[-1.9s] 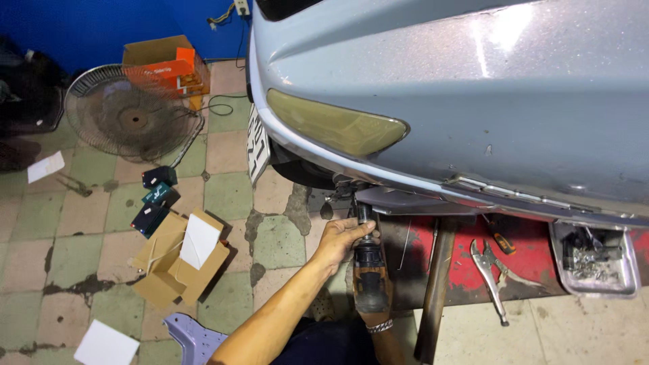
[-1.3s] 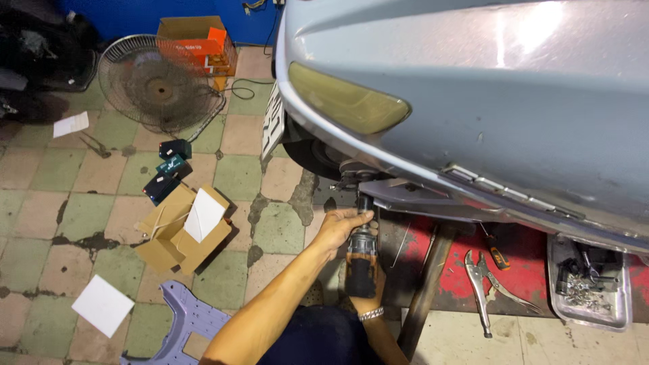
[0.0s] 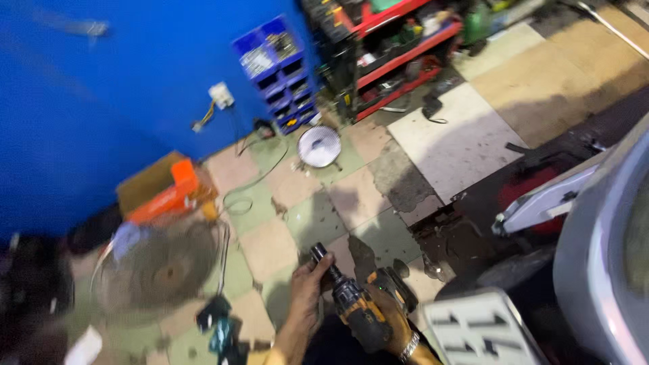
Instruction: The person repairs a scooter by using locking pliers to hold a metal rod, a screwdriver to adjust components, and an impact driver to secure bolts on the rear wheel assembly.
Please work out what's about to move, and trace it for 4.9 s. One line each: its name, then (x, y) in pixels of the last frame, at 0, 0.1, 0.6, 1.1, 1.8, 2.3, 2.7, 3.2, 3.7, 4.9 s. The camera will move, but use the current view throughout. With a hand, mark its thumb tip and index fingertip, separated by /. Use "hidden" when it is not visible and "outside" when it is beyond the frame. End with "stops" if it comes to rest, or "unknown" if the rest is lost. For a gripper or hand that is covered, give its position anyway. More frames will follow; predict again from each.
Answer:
orange and black impact driver: (360, 309) (369, 278) (407, 203) (427, 185) (442, 142) (439, 146) (374, 160) (388, 154) (460, 145) (457, 156)
black impact socket: (319, 253) (331, 219) (457, 162) (496, 207) (477, 179) (475, 178) (390, 214) (415, 213) (497, 195) (494, 205)
scooter rear wheel: (512, 284) (512, 284) (512, 284) (512, 284) (512, 284) (512, 284) (530, 252) (529, 258) (518, 232) (518, 232)
left hand: (327, 257)/(333, 262) (339, 222)/(347, 227) (454, 167)/(448, 177) (491, 198)/(489, 210) (469, 161)/(458, 166) (470, 166)/(454, 168) (419, 229)/(417, 236) (432, 238)/(436, 248) (489, 177)/(479, 182) (486, 189)/(477, 191)
right hand: (356, 316)/(352, 300) (358, 282)/(357, 266) (396, 200)/(416, 198) (420, 181)/(432, 189) (444, 140)/(449, 148) (444, 140)/(446, 148) (396, 161)/(389, 168) (403, 152)/(402, 158) (466, 146)/(464, 156) (463, 163)/(459, 171)

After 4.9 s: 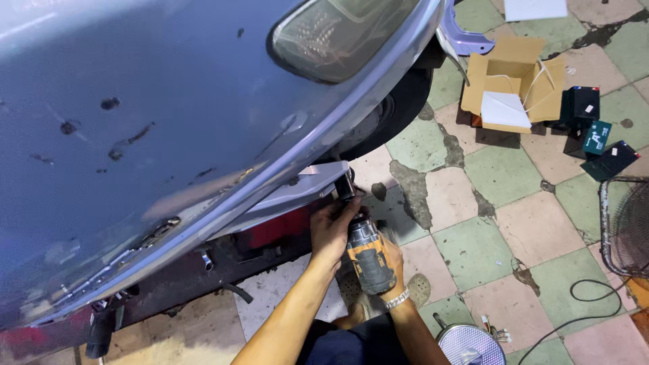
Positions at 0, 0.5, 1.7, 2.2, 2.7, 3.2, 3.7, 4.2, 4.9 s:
orange and black impact driver: (368, 255) (367, 268) outside outside outside (140, 11) (106, 120) (137, 128) (128, 132)
black impact socket: (345, 188) (341, 195) outside outside (246, 63) (234, 87) (219, 66) (213, 78) (216, 114)
left hand: (356, 201)/(362, 204) (354, 211)/(361, 214) outside outside (244, 63)/(249, 66) (232, 76)/(233, 91) (211, 56)/(225, 74) (205, 68)/(222, 86) (212, 102)/(223, 120)
right hand: (357, 250)/(362, 242) (367, 262)/(373, 239) (546, 15)/outside outside outside (157, 14)/(149, 15) (119, 120)/(113, 130) (140, 125)/(150, 131) (139, 112)/(121, 123)

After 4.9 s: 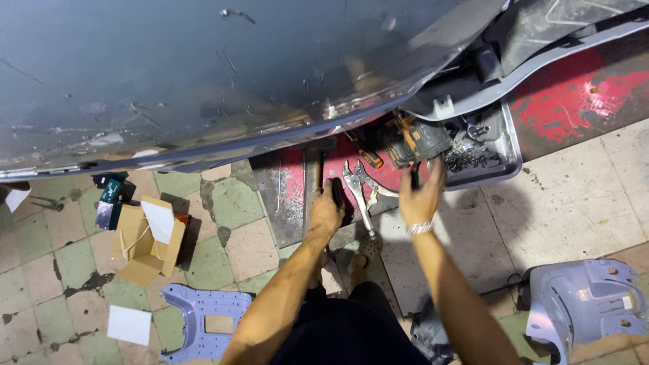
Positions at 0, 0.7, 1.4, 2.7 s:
black impact socket: (336, 190) (291, 182) (268, 190) hidden
left hand: (342, 206)/(326, 181) (299, 185)/(297, 181) (282, 196)/(267, 194) (463, 157)/(440, 144)
right hand: (402, 171)/(428, 154) (429, 184)/(443, 179) (332, 215)/(335, 203) (510, 168)/(513, 160)

